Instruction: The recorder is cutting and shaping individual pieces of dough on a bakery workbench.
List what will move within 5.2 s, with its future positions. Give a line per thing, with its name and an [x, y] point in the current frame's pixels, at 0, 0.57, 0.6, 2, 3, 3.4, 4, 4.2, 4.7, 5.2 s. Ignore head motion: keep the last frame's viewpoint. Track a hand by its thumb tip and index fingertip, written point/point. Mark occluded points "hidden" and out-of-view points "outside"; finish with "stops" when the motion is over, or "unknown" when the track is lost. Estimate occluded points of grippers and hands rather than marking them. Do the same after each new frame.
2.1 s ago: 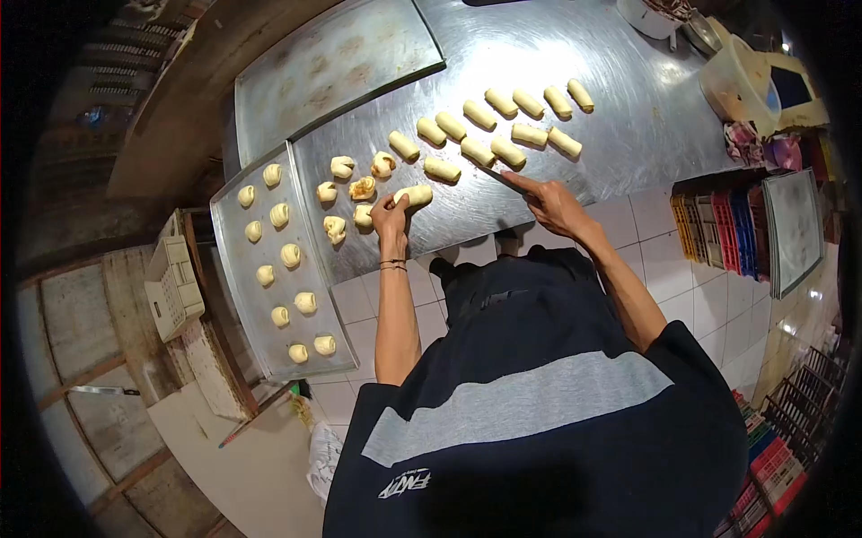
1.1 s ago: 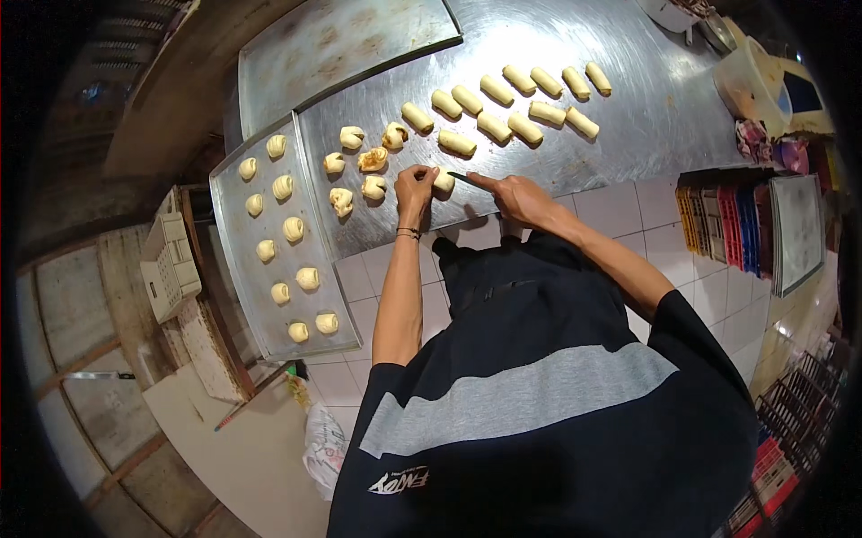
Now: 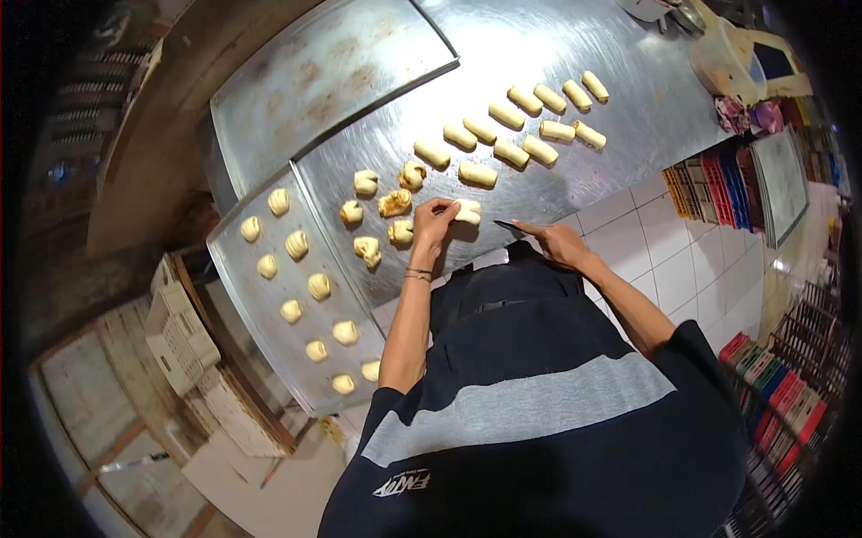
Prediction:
kitchen knife: [513, 226] [536, 197] [540, 197] [582, 192] [554, 195] [538, 197] [493, 203] [487, 203] [489, 216] [548, 196]
filled dough roll: [466, 211] [394, 131] [394, 131] [388, 146] stops
filled dough roll: [431, 153] [431, 153] [431, 153] hidden [458, 202] [480, 205] [474, 196] [475, 196] [468, 199] [426, 122]
left hand: [458, 204]/[456, 205] [404, 127]/[393, 114] [416, 128]/[404, 106] [479, 199]/[453, 177] [466, 213]/[453, 206] [490, 216]/[483, 209] [473, 183]/[462, 188] [471, 186]/[460, 189] [461, 188]/[457, 189] [417, 118]/[398, 101]
right hand: [546, 245]/[514, 220] [538, 223]/[535, 189] [543, 224]/[543, 191] [604, 216]/[586, 189] [578, 216]/[559, 190] [557, 219]/[540, 189] [510, 229]/[496, 198] [512, 234]/[493, 199] [518, 244]/[493, 214] [560, 226]/[553, 190]

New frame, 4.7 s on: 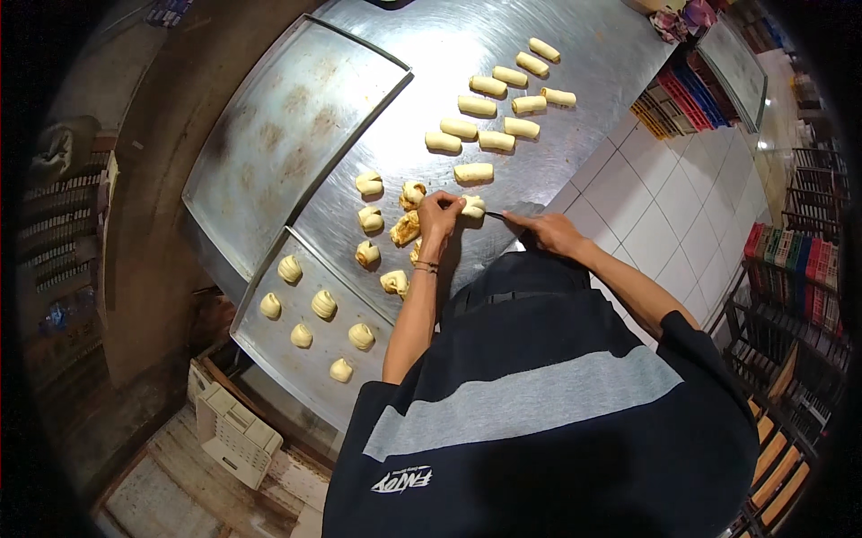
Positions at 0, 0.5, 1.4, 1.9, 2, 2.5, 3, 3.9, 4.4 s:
kitchen knife: [500, 217] [550, 176] [589, 149] [598, 149] [601, 147] [611, 150] [596, 157] [576, 175] [535, 196]
filled dough roll: [471, 207] [397, 150] stops
filled dough roll: [473, 172] [473, 172] [509, 198] [520, 215] [528, 213] [510, 220] [496, 225] [506, 213] [485, 206]
left hand: [462, 200]/[458, 202] [395, 148]/[370, 137] [516, 208]/[516, 189] [520, 203]/[498, 177] [503, 177]/[470, 158] [492, 173]/[462, 166] [461, 228]/[441, 229] [524, 215]/[508, 212] [483, 200]/[474, 207]
right hand: [536, 232]/[503, 213] [572, 200]/[552, 169] [612, 166]/[590, 142] [617, 160]/[597, 142] [617, 159]/[599, 139] [635, 165]/[613, 142] [620, 166]/[598, 150] [605, 182]/[579, 168] [570, 207]/[538, 191]

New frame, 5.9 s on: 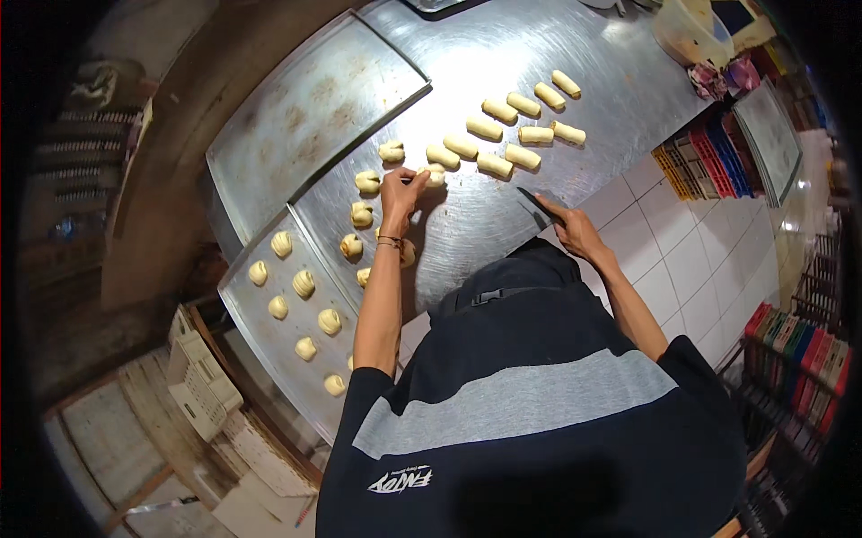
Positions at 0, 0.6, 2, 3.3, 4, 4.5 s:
kitchen knife: [536, 203] [526, 195] [565, 176] [509, 211] [472, 222] [502, 225]
filled dough roll: [442, 157] [445, 165] [445, 227] [457, 223] [462, 221] [455, 222]
left hand: [427, 173]/[422, 182] [440, 169]/[435, 156] [437, 229]/[425, 222] [452, 217]/[448, 221] [454, 218]/[447, 225] [442, 219]/[440, 221]
right hand: [562, 226]/[535, 194] [542, 217]/[525, 184] [591, 197]/[567, 170] [543, 221]/[509, 202] [504, 229]/[474, 215] [534, 227]/[497, 216]

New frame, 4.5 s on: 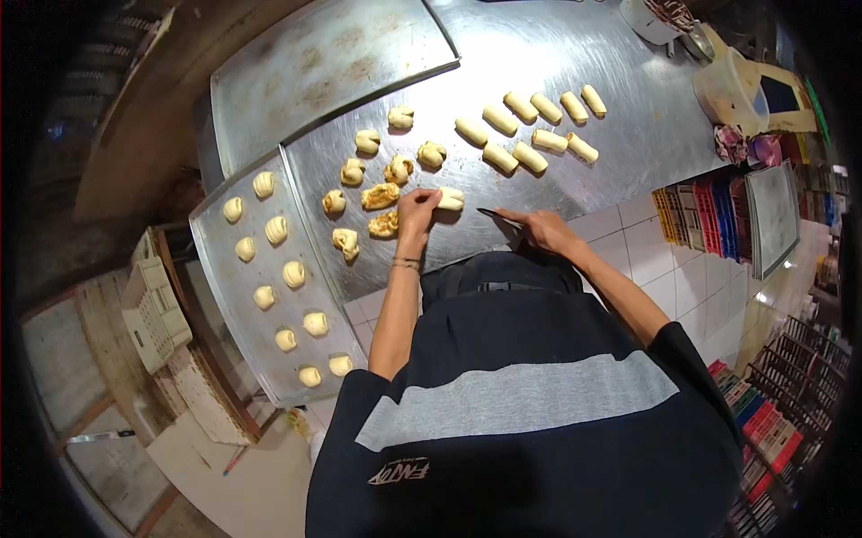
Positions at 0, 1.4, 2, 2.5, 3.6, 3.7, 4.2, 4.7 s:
kitchen knife: [497, 215] [646, 204] [670, 200] [672, 198] [586, 187] [578, 190] [547, 199] [528, 197]
filled dough roll: [450, 199] [334, 150] stops
filled dough roll: [471, 132] [482, 134] [509, 169] stops
filled dough roll: [500, 159] [500, 159] [556, 190] [588, 179] [456, 230] [454, 227] [455, 227] [441, 199]
left hand: [438, 192]/[435, 194] [504, 142]/[502, 127] [581, 201]/[589, 185] [613, 193]/[617, 176] [489, 239]/[468, 207] [486, 237]/[466, 204] [447, 230]/[440, 219] [455, 218]/[454, 202]
right hand: [528, 226]/[496, 205] [649, 231]/[650, 201] [673, 220]/[679, 195] [682, 224]/[678, 196] [608, 208]/[591, 181] [598, 210]/[581, 182] [569, 220]/[548, 190] [551, 221]/[531, 190]

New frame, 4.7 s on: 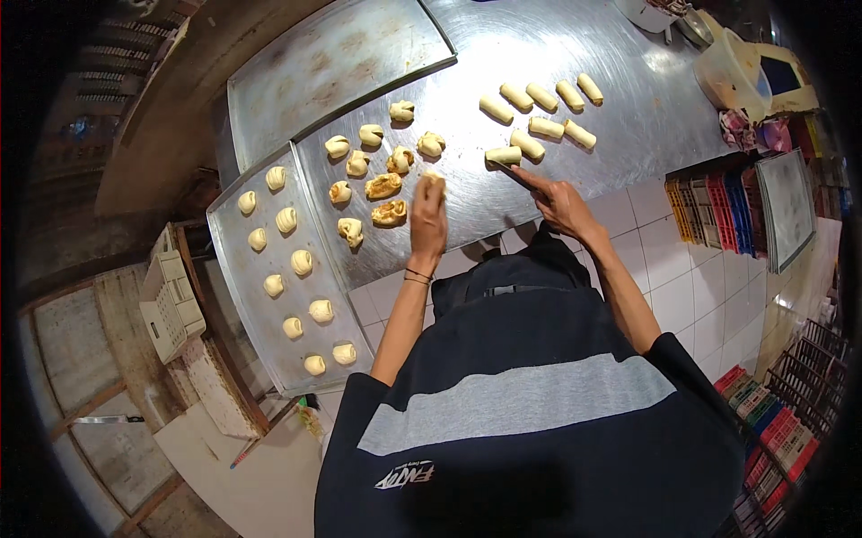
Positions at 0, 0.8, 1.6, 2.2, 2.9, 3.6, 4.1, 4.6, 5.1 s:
kitchen knife: [512, 174] [465, 191] [468, 204] [580, 195] [615, 202] [659, 183] [668, 181] [639, 152] [605, 154]
filled dough roll: [502, 156] [502, 156] [502, 156] [502, 156] [550, 169] [604, 156] [552, 180] [516, 179] [487, 190]
filled dough roll: [432, 183] [444, 188] [445, 191] [416, 173] stops
left hand: [443, 198]/[441, 181] [441, 177]/[436, 179] [434, 181]/[428, 184] [476, 141]/[466, 123] [553, 175]/[560, 164] [611, 159]/[612, 146] [557, 184]/[564, 167] [525, 179]/[513, 149] [477, 188]/[458, 166]
right hand: [537, 197]/[514, 167] [494, 212]/[466, 184] [494, 228]/[470, 199] [594, 223]/[585, 189] [619, 228]/[622, 195] [666, 209]/[665, 179] [679, 205]/[672, 173] [656, 179]/[642, 144] [622, 185]/[607, 149]

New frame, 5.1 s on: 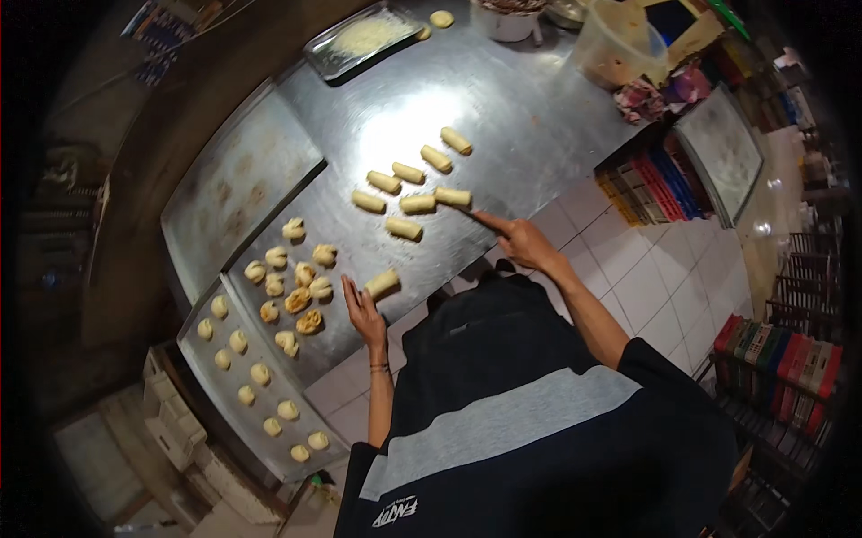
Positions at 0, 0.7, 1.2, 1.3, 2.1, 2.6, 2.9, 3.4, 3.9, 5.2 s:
kitchen knife: [475, 217] [448, 250] [446, 255] [448, 254] [407, 262] [409, 266] [454, 273] [502, 243] [517, 236] [543, 199]
filled dough roll: [381, 284] [395, 277] [399, 259] [401, 260] [403, 254] [405, 255] [358, 257] stops
filled dough roll: [403, 229] [403, 229] [403, 229] [403, 229] [403, 229] [403, 229] [403, 229] [414, 220] [414, 224] [416, 240]
left hand: [366, 291]/[347, 274] [389, 288]/[378, 285] [407, 283]/[408, 270] [408, 276]/[398, 262] [393, 245]/[388, 252] [393, 248]/[386, 253] [344, 252]/[341, 256] [405, 227]/[411, 208] [417, 236]/[417, 217] [421, 225]/[397, 198]
right hand: [503, 241]/[475, 211] [475, 268]/[448, 242] [474, 272]/[447, 244] [479, 278]/[453, 249] [435, 284]/[410, 258] [436, 287]/[412, 260] [478, 292]/[450, 270] [519, 270]/[505, 237] [531, 261]/[523, 230] [558, 225]/[547, 196]

